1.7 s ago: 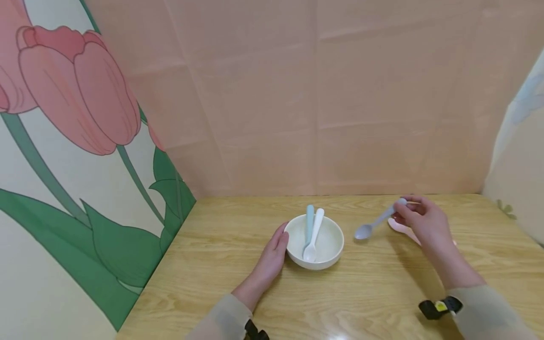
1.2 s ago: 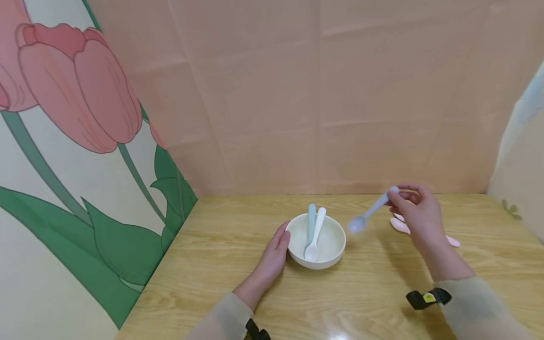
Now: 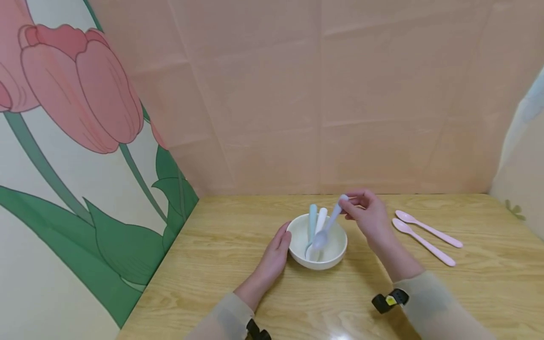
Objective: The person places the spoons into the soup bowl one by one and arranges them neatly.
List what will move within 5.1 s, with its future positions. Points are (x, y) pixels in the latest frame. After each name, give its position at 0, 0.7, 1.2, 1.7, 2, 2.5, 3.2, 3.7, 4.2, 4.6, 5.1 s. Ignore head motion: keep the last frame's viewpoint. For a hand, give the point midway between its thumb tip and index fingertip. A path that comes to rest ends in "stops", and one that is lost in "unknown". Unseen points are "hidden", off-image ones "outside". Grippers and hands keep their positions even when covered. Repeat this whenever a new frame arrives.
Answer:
lavender plastic spoon: (331, 223) (323, 233) stops
right hand: (353, 198) (344, 205) (342, 207) stops

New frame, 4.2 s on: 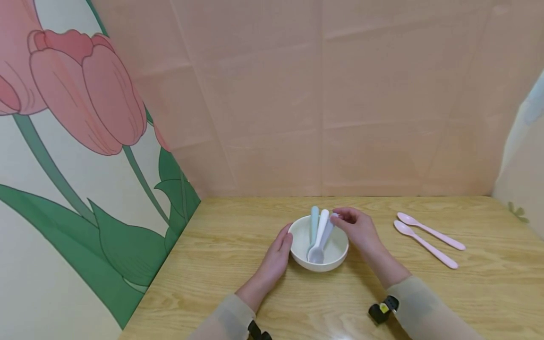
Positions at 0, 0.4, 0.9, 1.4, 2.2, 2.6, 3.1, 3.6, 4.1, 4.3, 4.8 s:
right hand: (342, 213) (342, 214) (344, 212) (355, 208) (398, 212) (417, 219) (440, 229) (455, 234) (455, 242) (455, 244) (453, 247)

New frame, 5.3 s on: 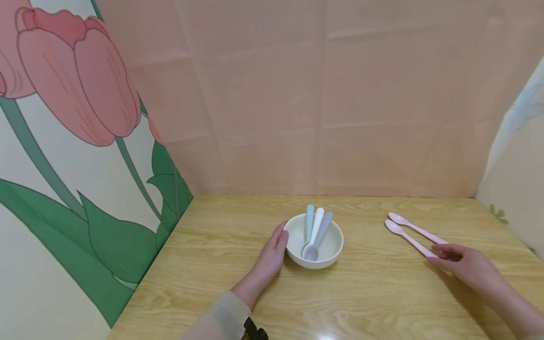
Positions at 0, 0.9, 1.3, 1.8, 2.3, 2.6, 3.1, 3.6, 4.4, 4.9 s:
pink plastic spoon: (415, 243) (414, 243) (412, 245) (411, 244) (409, 235) (405, 236) (401, 235) (391, 224) (356, 217) (336, 228)
right hand: (442, 253) (440, 256) (441, 258) (440, 252) (440, 239) (435, 232) (429, 218) (418, 208) (381, 199) (360, 207)

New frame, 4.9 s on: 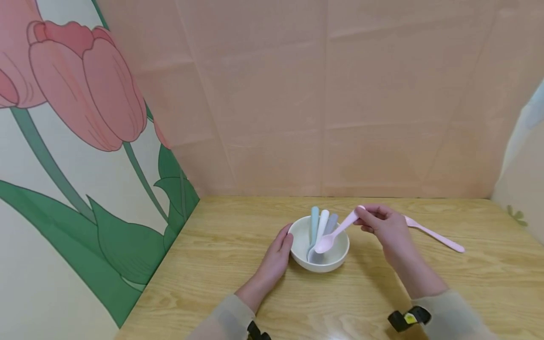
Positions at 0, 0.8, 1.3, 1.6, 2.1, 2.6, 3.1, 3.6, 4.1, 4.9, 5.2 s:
pink plastic spoon: (340, 230) (331, 239) stops
right hand: (365, 209) (353, 217) stops

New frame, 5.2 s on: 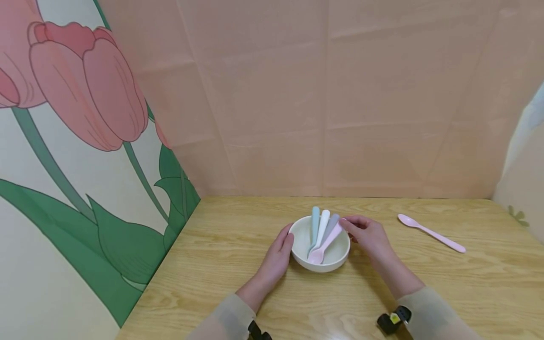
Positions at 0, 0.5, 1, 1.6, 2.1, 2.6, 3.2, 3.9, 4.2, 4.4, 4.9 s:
right hand: (351, 220) (351, 220) (352, 219) (357, 214) (364, 208) (376, 205) (389, 206) (406, 210) (414, 211) (420, 214) (432, 218)

